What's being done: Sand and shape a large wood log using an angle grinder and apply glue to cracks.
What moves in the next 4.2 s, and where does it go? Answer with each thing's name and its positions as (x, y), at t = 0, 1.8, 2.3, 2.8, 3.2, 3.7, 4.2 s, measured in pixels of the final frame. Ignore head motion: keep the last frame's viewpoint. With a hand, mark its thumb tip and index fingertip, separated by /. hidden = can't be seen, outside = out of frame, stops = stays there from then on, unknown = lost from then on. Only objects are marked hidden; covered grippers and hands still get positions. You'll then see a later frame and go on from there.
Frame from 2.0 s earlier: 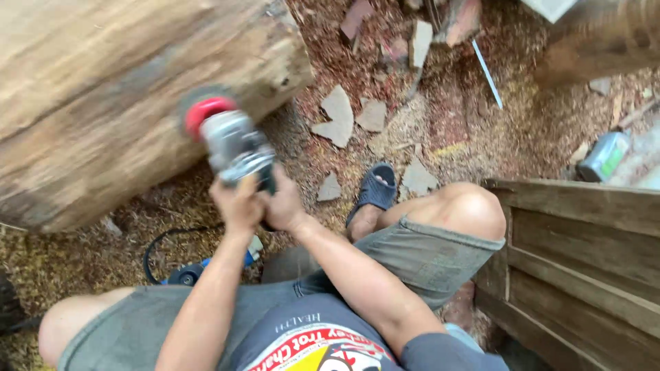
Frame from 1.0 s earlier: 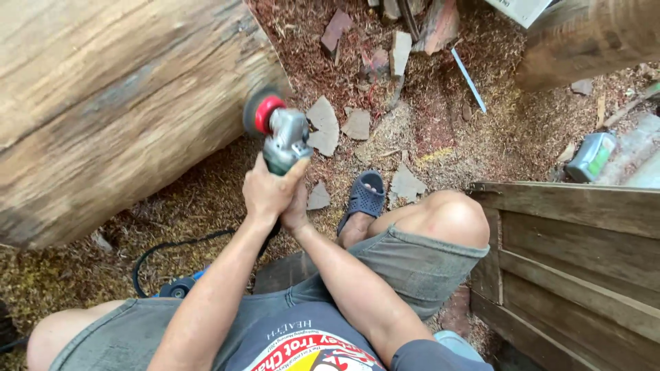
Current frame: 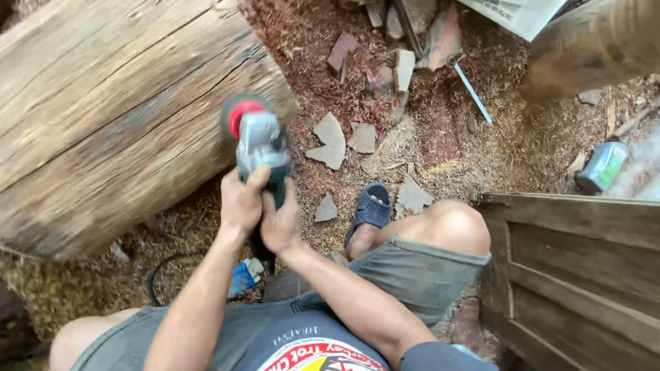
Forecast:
green angle grinder with red wire cup brush: (262, 160) (70, 231) (58, 295) (66, 268) (57, 279) (150, 146) (198, 117)
large pale cracked log: (129, 124) hidden hidden (121, 154) (121, 149) (98, 133) (98, 133)
left hand: (266, 168)/(267, 165) (14, 243)/(79, 218) outside/(70, 282) (19, 301)/(69, 255) (1, 311)/(71, 268) (147, 150)/(156, 143) (208, 125)/(200, 120)

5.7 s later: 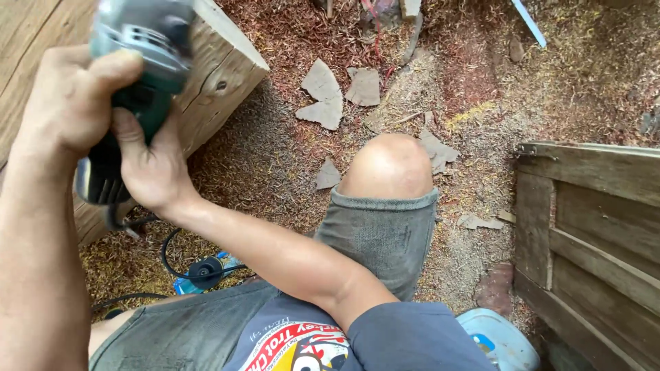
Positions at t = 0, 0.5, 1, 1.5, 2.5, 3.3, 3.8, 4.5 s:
green angle grinder with red wire cup brush: (139, 77) (110, 73) (148, 86) (79, 127) (14, 243) (103, 117) outside (200, 62)
left hand: (120, 55)/(131, 73) (99, 42)/(119, 51) (135, 68)/(142, 70) (61, 137)/(86, 120) outside/(25, 228) (90, 141)/(116, 133) outside/(19, 215) (195, 82)/(208, 76)
right hand: (115, 114)/(136, 92) (103, 105)/(119, 85) (123, 120)/(140, 98) (98, 179)/(118, 135) (40, 275)/(57, 230) (156, 146)/(143, 134) (34, 246)/(41, 213) (214, 110)/(212, 86)

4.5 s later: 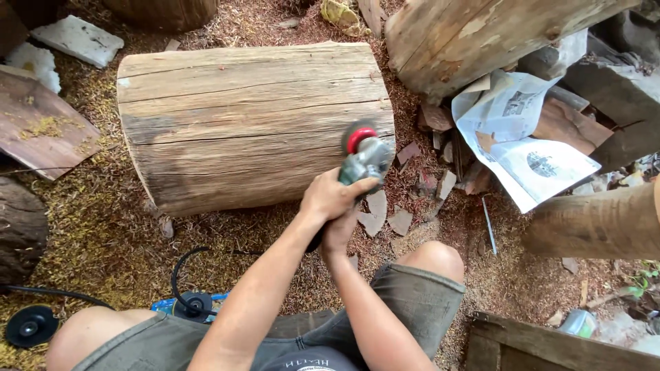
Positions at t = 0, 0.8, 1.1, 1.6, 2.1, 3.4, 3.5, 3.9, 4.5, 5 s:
green angle grinder with red wire cup brush: (361, 171) (183, 208) (295, 185) (262, 191) (188, 229) (177, 239) (178, 234) (177, 234) (179, 230) (205, 226)
left hand: (375, 182)/(357, 178) (187, 220)/(187, 213) (311, 206)/(285, 186) (281, 212)/(248, 198) (192, 248)/(200, 233) (168, 259)/(188, 227) (174, 255)/(195, 225) (178, 252)/(199, 226) (181, 245)/(198, 222) (202, 245)/(225, 220)
right hand: (344, 195)/(344, 182) (190, 243)/(198, 219) (286, 201)/(271, 188) (251, 220)/(251, 203) (202, 261)/(207, 236) (197, 260)/(201, 221) (194, 261)/(197, 221) (190, 260)/(192, 221) (191, 260)/(197, 220) (220, 254)/(227, 216)

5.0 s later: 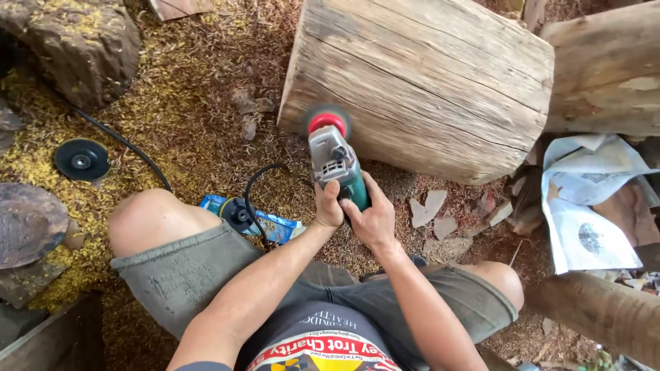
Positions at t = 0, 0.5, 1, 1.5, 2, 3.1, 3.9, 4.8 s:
green angle grinder with red wire cup brush: (336, 167) (335, 169) (300, 144) (308, 152) (326, 140) (291, 71) (281, 82) (266, 118)
left hand: (334, 186)/(346, 168) (332, 190)/(348, 171) (294, 162)/(317, 151) (309, 172)/(326, 160) (326, 159)/(344, 152) (297, 71)/(290, 80) (273, 85)/(275, 88) (269, 143)/(269, 124)
right hand: (341, 202)/(362, 171) (340, 206)/(361, 174) (312, 184)/(331, 147) (325, 190)/(340, 155) (340, 178)/(357, 146) (278, 101)/(292, 90) (260, 119)/(282, 98) (251, 162)/(272, 127)

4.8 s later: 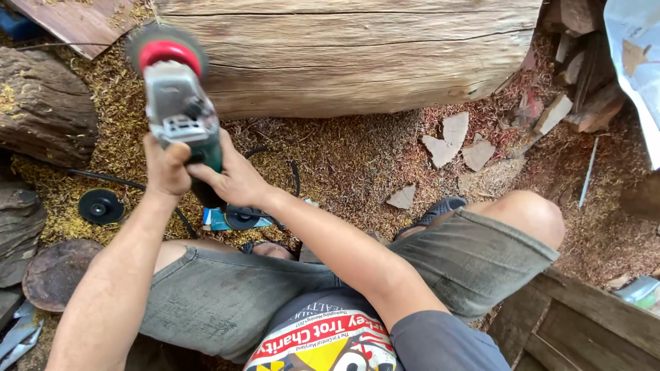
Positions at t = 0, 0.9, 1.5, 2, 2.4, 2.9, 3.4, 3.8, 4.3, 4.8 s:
green angle grinder with red wire cup brush: (184, 118) (297, 130) (217, 126) (339, 110) (353, 113) (311, 104) (367, 45) (151, 52) (298, 12) (134, 28)
left hand: (181, 146)/(197, 122) (303, 158)/(298, 139) (223, 148)/(227, 127) (355, 139)/(336, 111) (369, 146)/(351, 117) (330, 136)/(313, 109) (388, 87)/(362, 71) (146, 70)/(166, 63) (320, 46)/(303, 59) (124, 23)/(150, 44)
right hand: (191, 169)/(203, 123) (284, 172)/(287, 151) (229, 168)/(233, 132) (328, 137)/(319, 121) (340, 151)/(328, 128) (301, 143)/(298, 125) (339, 97)/(330, 84) (163, 112)/(179, 81) (292, 71)/(280, 55) (132, 71)/(157, 55)

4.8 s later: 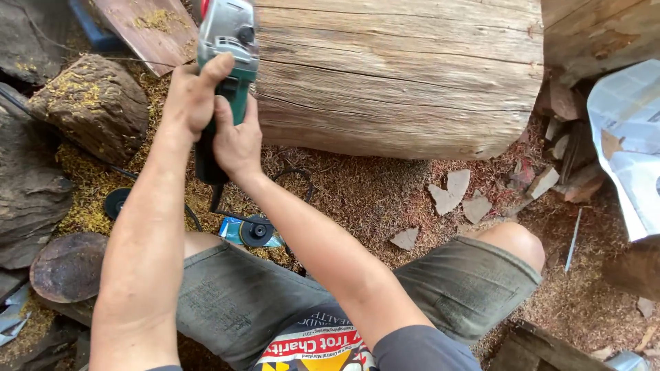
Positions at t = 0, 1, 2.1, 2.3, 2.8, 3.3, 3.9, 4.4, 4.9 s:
green angle grinder with red wire cup brush: (227, 67) (253, 67) (256, 53) (302, 67) (286, 44) (452, 79) (280, 50) (500, 107) (324, 83)
left hand: (228, 65)/(232, 79) (247, 63)/(246, 81) (255, 32)/(256, 47) (307, 60)/(294, 78) (293, 14)/(279, 51) (477, 88)/(443, 102) (283, 29)/(277, 48) (528, 119)/(487, 135) (321, 77)/(316, 75)
right hand: (219, 99)/(235, 88) (236, 100)/(255, 88) (240, 81)/(259, 72) (283, 96)/(287, 89) (279, 66)/(277, 73) (438, 114)/(422, 92) (270, 81)/(281, 77) (486, 141)/(466, 122) (321, 121)/(324, 111)

